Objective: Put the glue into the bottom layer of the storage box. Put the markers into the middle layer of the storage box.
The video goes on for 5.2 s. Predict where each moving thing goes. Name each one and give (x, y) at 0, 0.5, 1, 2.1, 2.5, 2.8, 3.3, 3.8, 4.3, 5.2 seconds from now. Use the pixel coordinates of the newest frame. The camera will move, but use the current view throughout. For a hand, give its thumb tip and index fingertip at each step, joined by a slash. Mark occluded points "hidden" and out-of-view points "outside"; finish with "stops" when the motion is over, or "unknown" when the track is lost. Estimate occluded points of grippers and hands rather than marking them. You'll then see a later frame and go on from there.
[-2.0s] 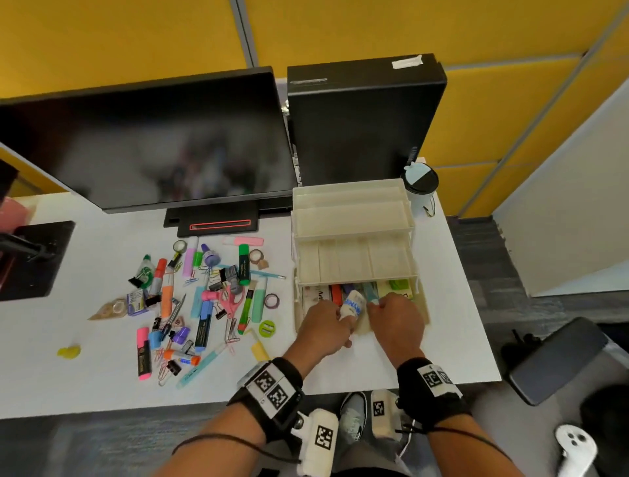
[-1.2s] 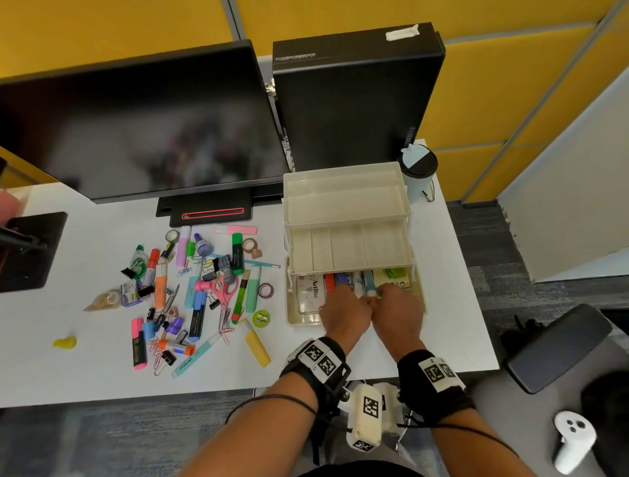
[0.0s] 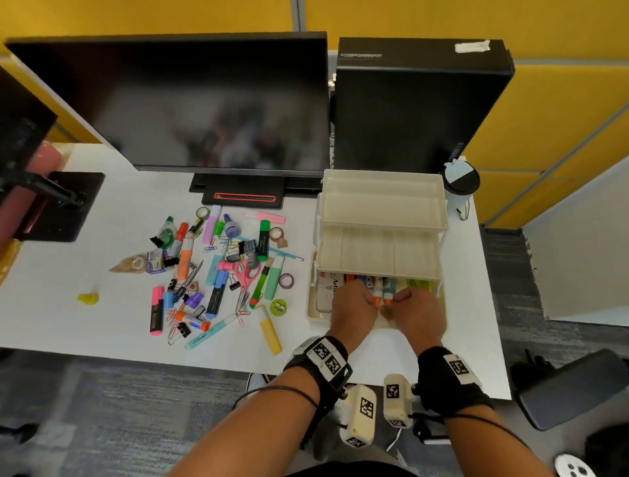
yellow highlighter: (268, 330) (268, 330) (262, 323) (302, 249) (424, 241) (437, 211) (407, 204) stops
black marker with blue cap: (217, 293) (217, 293) (217, 293) (234, 247) (340, 235) (367, 203) (365, 199) (341, 232) (375, 216) (402, 253)
left hand: (366, 306)/(373, 303) (224, 316)/(229, 311) (172, 322)/(168, 318) (234, 255)/(221, 263) (333, 241)/(332, 237) (360, 209)/(359, 200) (368, 205)/(358, 204) (349, 241)/(341, 232) (380, 221)/(368, 214) (369, 259)/(375, 232)
right hand: (381, 307)/(393, 304) (288, 320)/(293, 316) (251, 329)/(266, 321) (301, 257)/(295, 264) (426, 245)/(421, 239) (437, 218)/(439, 202) (416, 209)/(410, 196) (384, 235)/(382, 234) (380, 220)/(371, 225) (403, 243)/(402, 247)

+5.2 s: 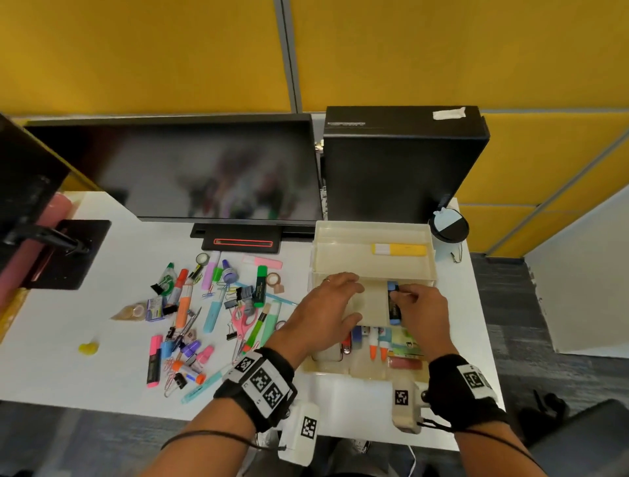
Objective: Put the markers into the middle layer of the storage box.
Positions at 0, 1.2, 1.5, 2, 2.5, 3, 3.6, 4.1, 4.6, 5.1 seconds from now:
black marker with pink cap: (154, 360) (154, 360) (156, 355) (159, 344) (235, 291) (369, 316) (380, 309) (421, 306) (416, 300) (417, 301)
black marker with green cap: (260, 285) (252, 276) (255, 277) (247, 281) (301, 276) (424, 305) (405, 300) stops
left hand: (359, 314)/(364, 286) (137, 359)/(135, 354) (154, 358)/(142, 361) (163, 349)/(148, 359) (229, 303)/(235, 294) (368, 319)/(364, 308) (377, 320)/(376, 306) (408, 320)/(415, 307) (383, 327)/(392, 314) (323, 320)/(331, 309)
right hand: (394, 293)/(393, 297) (247, 284)/(256, 290) (249, 292)/(259, 289) (242, 292)/(250, 297) (302, 287)/(299, 280) (437, 319)/(434, 307) (405, 312)/(407, 300) (421, 315)/(428, 303) (418, 300)/(420, 300) (383, 304)/(381, 303)

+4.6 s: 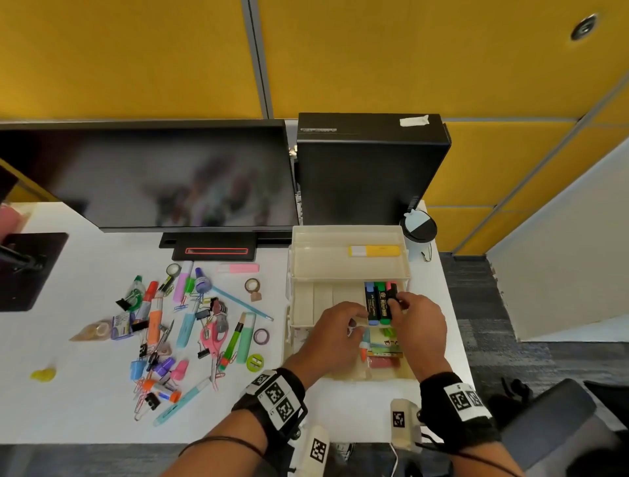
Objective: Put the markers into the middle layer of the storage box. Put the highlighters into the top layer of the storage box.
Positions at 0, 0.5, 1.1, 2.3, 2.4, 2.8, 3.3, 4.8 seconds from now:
purple highlighter: (182, 284) (182, 284) (182, 284) (196, 277) (205, 278) (223, 279) (271, 261) (362, 262)
light blue highlighter: (187, 326) (187, 326) (187, 326) hidden hidden hidden (240, 259) (332, 253)
left hand: (362, 328)/(370, 314) (303, 324)/(311, 313) (127, 353)/(132, 345) (180, 339)/(182, 325) (185, 339)/(187, 321) (185, 311)/(186, 302) (244, 259)/(246, 249) (321, 264)/(329, 249)
right hand: (394, 299)/(395, 299) (361, 305)/(359, 304) (181, 306)/(181, 306) (192, 284)/(196, 277) (208, 282)/(203, 288) (231, 276)/(223, 294) (281, 253)/(288, 275) (353, 262)/(368, 245)

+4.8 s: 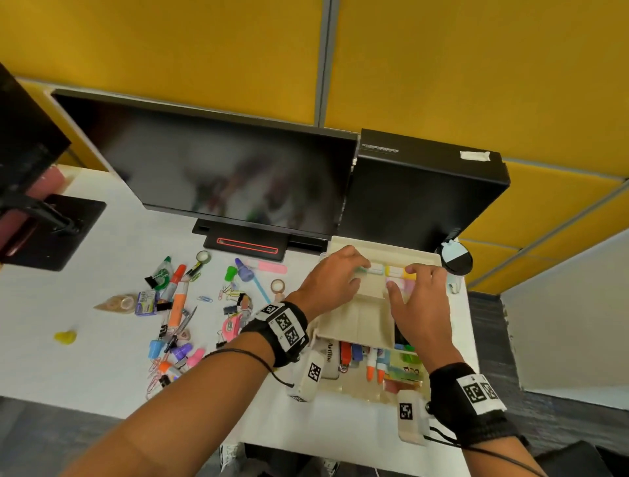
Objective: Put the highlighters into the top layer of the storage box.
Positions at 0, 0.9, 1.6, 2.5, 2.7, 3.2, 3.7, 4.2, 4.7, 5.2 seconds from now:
mint green highlighter: (261, 345) (261, 345) (263, 323) (247, 300) (239, 298) (230, 311) (251, 300) (343, 286) (405, 295) (401, 296)
orange highlighter: (178, 305) (178, 305) (178, 305) (177, 302) (184, 297) (196, 291) (208, 286) (306, 262) (378, 281) (372, 279)
left hand: (358, 279)/(368, 266) (156, 358)/(165, 343) (180, 385)/(186, 373) (156, 306)/(157, 304) (172, 298)/(166, 293) (180, 298)/(179, 285) (202, 293)/(191, 289) (298, 268)/(304, 250) (366, 278)/(369, 279) (363, 278)/(363, 280)
right hand: (391, 283)/(409, 269) (258, 320)/(273, 314) (254, 335)/(269, 324) (244, 311)/(249, 311) (232, 310)/(235, 303) (223, 317)/(217, 307) (237, 305)/(238, 289) (333, 285)/(336, 279) (418, 292)/(409, 291) (407, 290)/(411, 289)

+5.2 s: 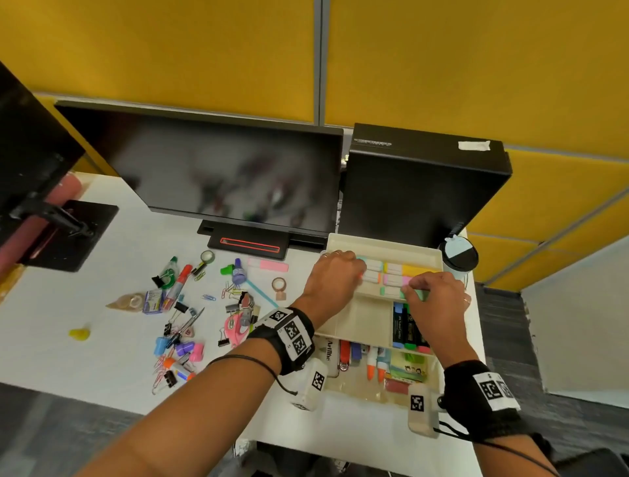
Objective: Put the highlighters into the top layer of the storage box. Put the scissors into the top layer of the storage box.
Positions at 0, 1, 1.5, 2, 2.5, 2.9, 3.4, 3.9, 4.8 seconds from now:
mint green highlighter: (401, 293) (419, 293) stops
orange highlighter: (370, 276) (345, 272) stops
pink highlighter: (268, 265) (268, 265) (268, 265) (268, 265) (268, 265) (268, 265) (268, 265) (261, 263) (252, 270)
pink scissors: (234, 329) (234, 329) (232, 330) (231, 328) (229, 321) (223, 318) (219, 319) (230, 330) (235, 311)
left hand: (359, 275)/(360, 277) (127, 351)/(135, 341) (148, 370)/(152, 363) (151, 359)/(155, 352) (157, 359)/(159, 350) (155, 364)/(157, 354) (167, 349)/(174, 342) (208, 331)/(222, 320) (222, 313)/(226, 310)
right hand: (406, 287)/(410, 286) (218, 324)/(217, 330) (218, 338)/(236, 336) (218, 339)/(230, 342) (222, 335)/(224, 344) (211, 329)/(224, 333) (212, 318)/(222, 327) (270, 286)/(271, 268) (244, 277)/(251, 268)

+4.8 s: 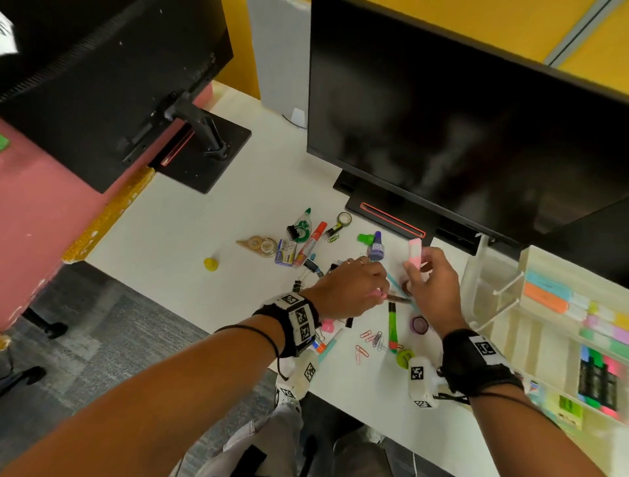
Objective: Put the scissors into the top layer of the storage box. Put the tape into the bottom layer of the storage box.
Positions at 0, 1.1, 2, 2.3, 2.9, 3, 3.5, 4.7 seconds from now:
pink highlighter: (415, 256) (560, 316) (543, 311) (538, 309) stops
pink scissors: (386, 295) (548, 288) (593, 326) (567, 309) stops
green pen with orange end: (392, 326) (392, 326) (392, 326) (392, 326) (392, 326) (392, 326) (392, 327) (547, 248)
light blue pencil: (396, 285) (396, 285) (396, 285) (396, 285) (397, 283) (396, 283) (397, 288) (599, 274)
left hand: (384, 296)/(384, 293) (563, 295)/(559, 292) (608, 322)/(601, 312) (484, 273)/(496, 272) (335, 284)/(343, 279) (337, 293)/(347, 289) (373, 320)/(386, 325) (543, 247)/(550, 248)
right hand: (408, 262)/(416, 254) (578, 334)/(577, 308) (623, 363)/(628, 356) (505, 342)/(502, 333) (412, 300)/(413, 303) (410, 302)/(411, 302) (414, 307)/(411, 310) (628, 298)/(615, 290)

